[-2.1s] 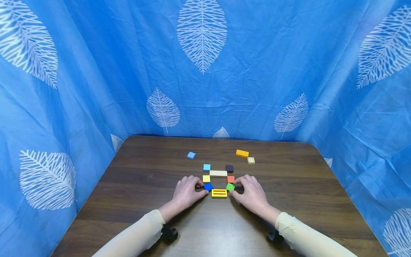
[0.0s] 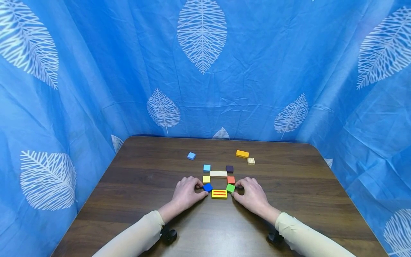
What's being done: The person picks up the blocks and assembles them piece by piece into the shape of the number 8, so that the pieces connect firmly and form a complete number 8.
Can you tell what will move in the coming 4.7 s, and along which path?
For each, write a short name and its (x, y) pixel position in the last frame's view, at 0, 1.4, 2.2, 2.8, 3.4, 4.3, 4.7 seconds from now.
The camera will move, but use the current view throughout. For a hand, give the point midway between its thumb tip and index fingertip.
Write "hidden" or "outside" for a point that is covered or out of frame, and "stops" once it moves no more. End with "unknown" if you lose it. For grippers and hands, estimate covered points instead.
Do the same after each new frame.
left hand: (206, 192) (196, 171) (197, 167) (202, 167) (204, 168) stops
right hand: (236, 192) (251, 173) (257, 166) (255, 164) stops

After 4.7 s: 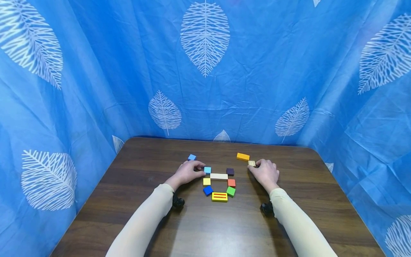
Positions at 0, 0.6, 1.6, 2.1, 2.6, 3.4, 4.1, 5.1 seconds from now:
cream square block: (252, 163) (251, 163) (250, 162) (240, 163) (233, 163) (229, 164) stops
right hand: (255, 167) (255, 167) (256, 166) (245, 165) (237, 164) (233, 164) stops

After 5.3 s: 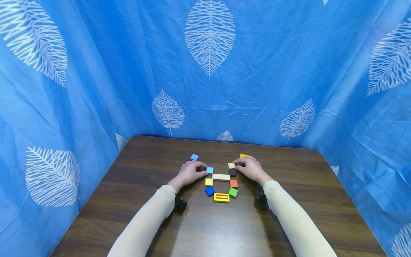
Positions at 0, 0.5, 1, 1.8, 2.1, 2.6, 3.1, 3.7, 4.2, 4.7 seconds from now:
light blue square block: (195, 157) (195, 157) (195, 157) (195, 157) (195, 157) (195, 157) (195, 157) (194, 157) (195, 157) (203, 160)
left hand: (209, 171) (209, 170) (198, 161) (194, 160) (194, 160) (193, 161) (193, 161) (193, 160) (193, 159) (202, 160)

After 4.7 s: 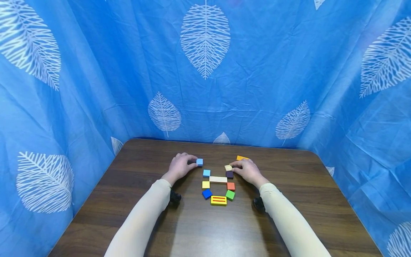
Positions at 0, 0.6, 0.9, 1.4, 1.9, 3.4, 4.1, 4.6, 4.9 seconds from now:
light blue square block: (200, 162) (206, 165) stops
left hand: (198, 162) (205, 165) stops

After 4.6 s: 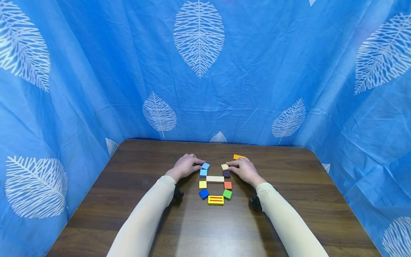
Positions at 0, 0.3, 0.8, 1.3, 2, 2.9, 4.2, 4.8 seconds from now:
right hand: (229, 166) (229, 166) (229, 166) (235, 162) (246, 157) stops

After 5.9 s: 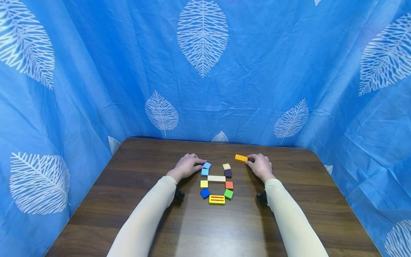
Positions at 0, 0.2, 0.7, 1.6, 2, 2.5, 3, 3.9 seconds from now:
orange rectangular block: (241, 158) (241, 158) (241, 158) (241, 158) (240, 157) (232, 156) (222, 156) (217, 159)
right hand: (248, 160) (248, 160) (248, 160) (249, 161) (247, 160) (239, 158) (230, 158) (223, 161)

